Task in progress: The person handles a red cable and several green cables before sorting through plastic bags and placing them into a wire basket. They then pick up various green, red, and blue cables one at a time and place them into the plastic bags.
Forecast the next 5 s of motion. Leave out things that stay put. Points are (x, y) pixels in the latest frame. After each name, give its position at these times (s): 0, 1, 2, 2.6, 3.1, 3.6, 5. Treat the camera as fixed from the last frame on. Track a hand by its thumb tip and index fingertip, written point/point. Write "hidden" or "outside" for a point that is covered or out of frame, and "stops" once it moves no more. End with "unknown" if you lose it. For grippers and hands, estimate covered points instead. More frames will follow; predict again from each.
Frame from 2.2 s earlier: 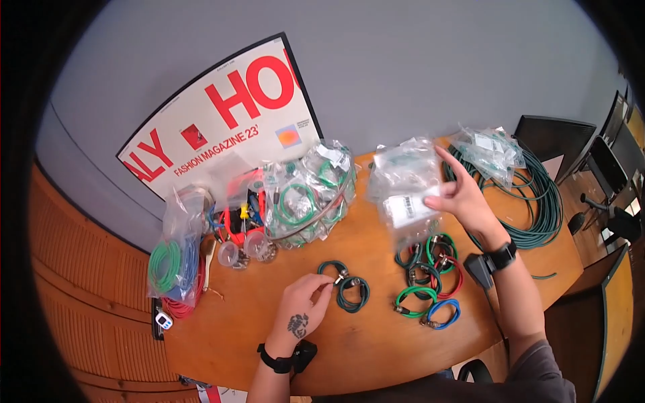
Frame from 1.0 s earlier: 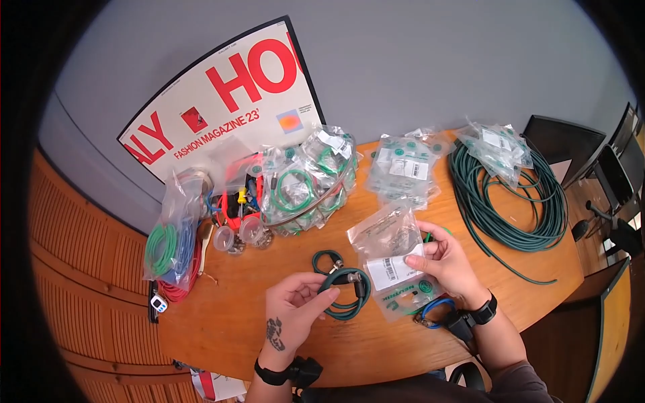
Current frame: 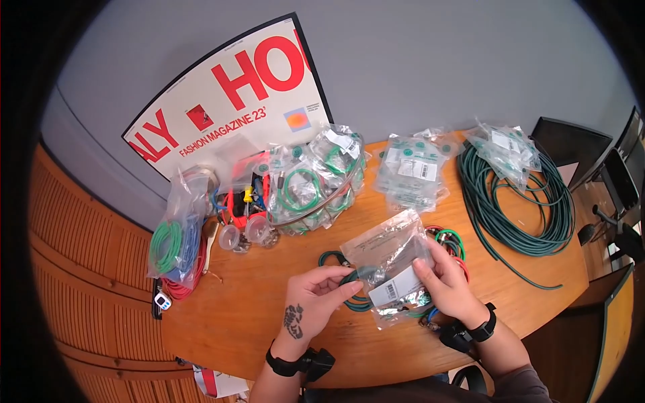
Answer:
clear labeled plastic bag: (391, 270) (377, 279) hidden hidden hidden hidden hidden
clear labeled plastic bag: hidden (413, 172) (413, 172) (423, 180) (470, 194) (438, 219) (408, 253)
small dark green coiled cable: (414, 249) (414, 249) (414, 249) (414, 249) (414, 249) (379, 243) (402, 248)
left hand: (357, 284)/(354, 270) (360, 299)/(358, 275) (373, 178)/(378, 169) (411, 201)/(408, 196) (414, 241)/(412, 232) (388, 240)/(382, 236) (379, 249)/(385, 240)
right hand: (414, 264)/(412, 236) (389, 292)/(379, 265) (411, 290)/(398, 282) (469, 215)/(471, 196) (480, 205)/(483, 196) (458, 217)/(455, 202) (433, 245)/(411, 247)

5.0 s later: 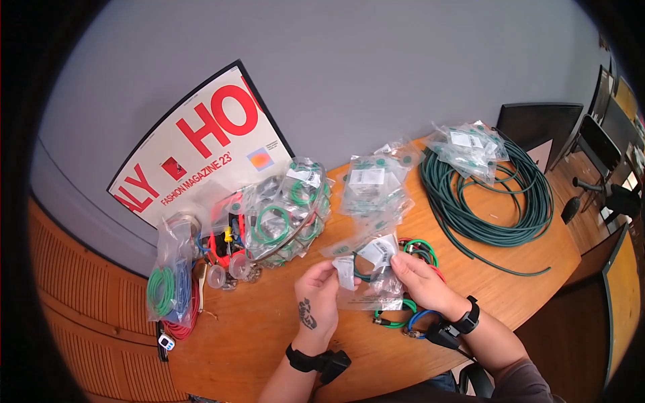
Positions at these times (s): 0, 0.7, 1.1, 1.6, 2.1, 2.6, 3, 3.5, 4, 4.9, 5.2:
clear labeled plastic bag: (369, 270) (377, 250) (360, 251) (367, 250) (253, 187) (269, 185) hidden hidden hidden hidden hidden
small dark green coiled cable: (369, 265) (376, 258) (363, 268) (366, 269) (260, 198) hidden hidden hidden hidden hidden hidden
clear labeled plastic bag: hidden hidden hidden hidden (368, 183) (368, 183) (368, 183) (404, 201) (397, 221) (437, 204) (443, 213)
left hand: (343, 270)/(348, 261) (361, 274)/(353, 255) (328, 254)/(324, 244) (357, 262)/(356, 246) (255, 198)/(253, 188) (245, 214)/(252, 194) (359, 216)/(366, 201) (385, 231)/(394, 221) (357, 245)/(359, 241) (416, 259)/(408, 258) (409, 247)/(404, 239)
right hand: (394, 258)/(375, 263) (383, 275)/(383, 237) (388, 270)/(381, 236) (392, 262)/(382, 244) (386, 270)/(384, 250) (410, 250)/(406, 231) (439, 223)/(436, 215) (440, 212)/(417, 206) (418, 241)/(405, 220) (454, 206)/(450, 190) (461, 217)/(447, 192)

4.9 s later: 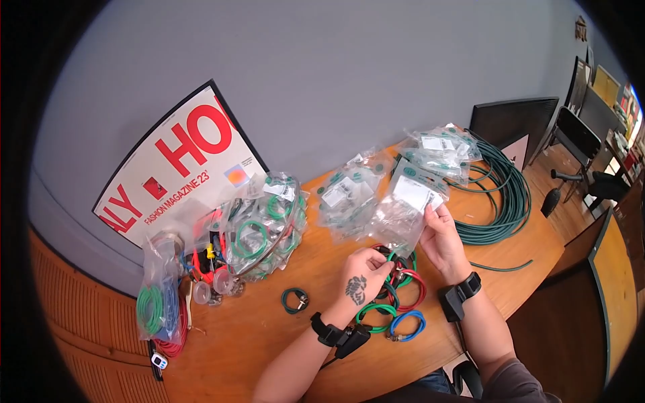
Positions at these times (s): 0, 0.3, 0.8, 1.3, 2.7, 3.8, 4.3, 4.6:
clear labeled plastic bag: (407, 209) (412, 217) (382, 247) (397, 234) (369, 251) (356, 252) (367, 249) (362, 256)
bright green coiled cable: (400, 266) (395, 252) (357, 257) (344, 249) (328, 272) (339, 270) (347, 276) (348, 275)
red coiled cable: (407, 289) (404, 281) (388, 267) (374, 254) (343, 264) stops
left hand: (391, 264)/(384, 263) (383, 253)/(378, 246) (350, 264)/(348, 257) (334, 263)/(331, 254) (316, 285)/(309, 275) (325, 286)/(320, 277) (329, 292)/(324, 284) (331, 286)/(326, 278)
right hand: (425, 209)/(420, 194) (430, 220)/(416, 196) (391, 241)/(385, 224) (408, 224)/(392, 217) (376, 251)/(377, 228) (382, 242)/(368, 241) (394, 233)/(376, 232) (385, 242)/(367, 237)

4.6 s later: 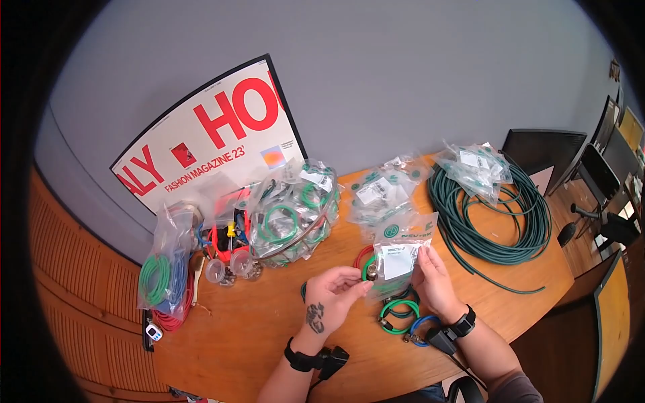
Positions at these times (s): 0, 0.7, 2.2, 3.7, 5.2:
clear labeled plastic bag: (401, 257) (387, 263) (311, 187) (304, 184) (304, 184)
bright green coiled cable: (385, 274) (392, 281) (315, 181) stops
clear labeled plastic bag: hidden (382, 194) (382, 194) (396, 207) (402, 272)
red coiled cable: (370, 265) (370, 265) (370, 265) (370, 265) (341, 269)
left hand: (365, 283)/(361, 274) (371, 277)/(373, 273) (297, 183)/(311, 173) (367, 228)/(366, 224) (328, 278)/(329, 270)
right hand: (423, 247)/(405, 240) (414, 251)/(394, 244) (403, 269)/(383, 270) (434, 237)/(421, 231) (412, 268)/(407, 254)

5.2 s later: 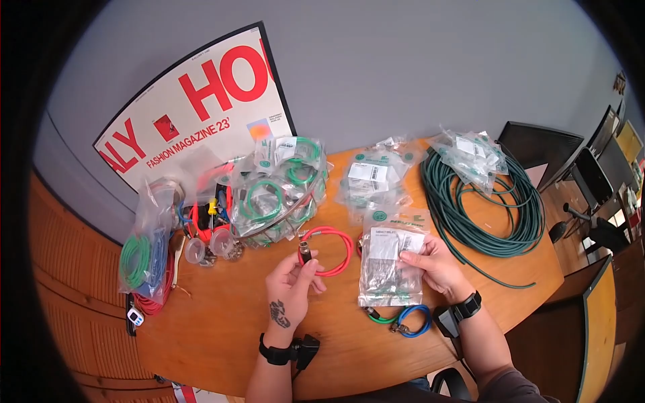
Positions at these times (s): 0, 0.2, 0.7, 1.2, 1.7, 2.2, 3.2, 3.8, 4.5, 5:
clear labeled plastic bag: (393, 258) (397, 256) (370, 278) (301, 319) (310, 310) (301, 298) (286, 287) (286, 281) (280, 293) (298, 310)
red coiled cable: (326, 252) (322, 253) (302, 266) (260, 289) (265, 303) (283, 306) (285, 295) (284, 293) (291, 301) (315, 317)
left hand: (312, 262)/(314, 253) (304, 262)/(311, 254) (281, 271)/(288, 266) (236, 294)/(247, 290) (237, 303)/(253, 303) (265, 311)/(275, 310) (268, 312)/(271, 307) (268, 309)/(269, 303) (267, 308)/(274, 311) (262, 315)/(250, 278)
right hand: (403, 255)/(398, 239) (403, 255)/(399, 233) (381, 285)/(378, 244) (326, 329)/(313, 306) (313, 323)/(314, 299) (309, 306)/(303, 295) (300, 288)/(309, 259) (309, 272)/(298, 270) (298, 287)/(292, 281) (314, 296)/(292, 304)

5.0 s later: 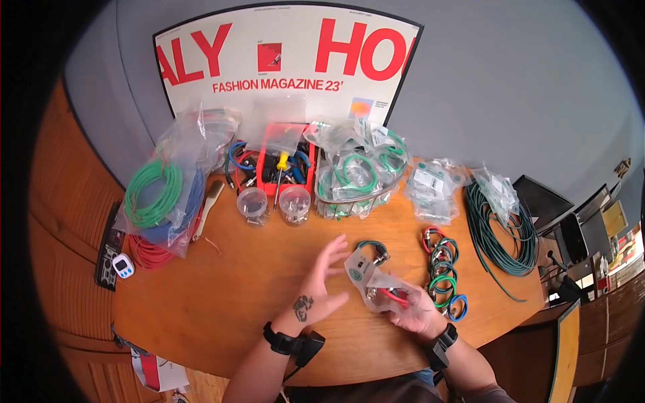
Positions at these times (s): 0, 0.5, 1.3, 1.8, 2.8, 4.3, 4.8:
clear labeled plastic bag: (380, 285) (372, 282) (400, 194) (344, 174) (339, 176) stops
red coiled cable: (391, 294) (360, 287) (394, 199) (351, 175) stops
clear labeled plastic bag: (430, 184) (430, 184) (430, 184) (430, 184) (431, 185) (367, 294) (357, 302)
left hand: (348, 287)/(345, 245) (355, 295)/(351, 284) (323, 262)/(332, 250) (326, 267)/(333, 256) (329, 268)/(336, 264) (349, 282)/(327, 234) (348, 292)/(348, 286)
right hand: (399, 273)/(376, 279) (406, 277)/(392, 258) (413, 197)/(400, 181) (361, 198)/(344, 176) (426, 199)/(444, 180) (390, 282)/(379, 281) (412, 290)/(401, 285)

